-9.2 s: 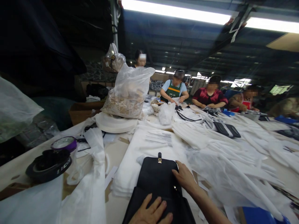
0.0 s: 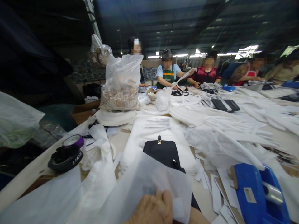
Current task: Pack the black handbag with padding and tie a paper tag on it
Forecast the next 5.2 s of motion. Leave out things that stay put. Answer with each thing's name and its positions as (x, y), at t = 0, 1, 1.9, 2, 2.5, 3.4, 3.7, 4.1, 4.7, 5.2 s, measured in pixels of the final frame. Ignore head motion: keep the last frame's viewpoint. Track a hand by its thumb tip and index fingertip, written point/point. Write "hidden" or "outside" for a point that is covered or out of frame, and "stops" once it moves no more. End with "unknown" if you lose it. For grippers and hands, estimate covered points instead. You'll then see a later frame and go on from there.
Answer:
translucent white padding sheet: (147, 193) (158, 184) (154, 185) (156, 188) (160, 188) (161, 189) (161, 192) (160, 194) (160, 196) (160, 196)
left hand: (157, 205)/(163, 206) (177, 192)/(177, 188) unknown

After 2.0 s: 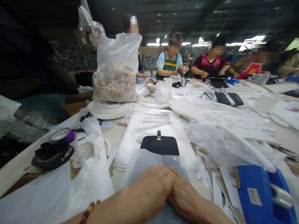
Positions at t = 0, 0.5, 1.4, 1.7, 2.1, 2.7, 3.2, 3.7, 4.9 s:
black handbag: (159, 162) (159, 162) (159, 165) (159, 165) (158, 168) (158, 169) (157, 169) (157, 169) (157, 191)
translucent white padding sheet: (154, 190) (158, 189) (159, 190) (159, 193) (158, 196) (157, 197) (158, 199) (156, 195) (143, 215)
left hand: (164, 190)/(171, 185) (156, 190)/(157, 167) (151, 196)/(150, 168) (150, 197)/(150, 171) (149, 200)/(147, 175) (148, 196)/(143, 171) (142, 202)/(166, 181) (166, 219)/(169, 190) (163, 215)/(173, 194)
right hand: (163, 191)/(154, 176) (165, 180)/(162, 167) (164, 186)/(168, 171) (162, 186)/(170, 177) (162, 182)/(171, 178) (163, 181)/(171, 178) (166, 195)/(172, 180) (173, 198)/(172, 174) (165, 203)/(156, 197)

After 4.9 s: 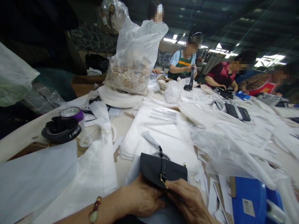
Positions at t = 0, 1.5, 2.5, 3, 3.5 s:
black handbag: (161, 184) (160, 193) (161, 189) (157, 189) (159, 185)
translucent white padding sheet: (147, 202) (147, 214) (150, 208) (148, 208) hidden
left hand: (166, 206)/(177, 189) (152, 211)/(148, 213) (185, 167)/(168, 166) (178, 168)/(168, 161) (182, 172)/(166, 173)
right hand: (170, 196)/(162, 189) (170, 209)/(157, 197) (162, 205)/(159, 205) (154, 210)/(156, 207) (143, 198)/(148, 200)

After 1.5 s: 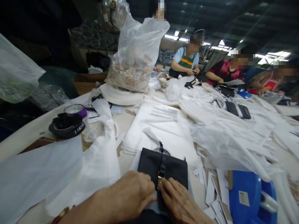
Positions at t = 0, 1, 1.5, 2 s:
black handbag: (161, 184) (161, 181) (158, 181) (159, 177)
left hand: (154, 198)/(150, 200) (185, 161)/(168, 160) (178, 162)/(169, 156) (182, 165)/(167, 167)
right hand: (171, 198)/(158, 187) (162, 194)/(160, 194) (155, 199)/(157, 196) (145, 188)/(150, 190)

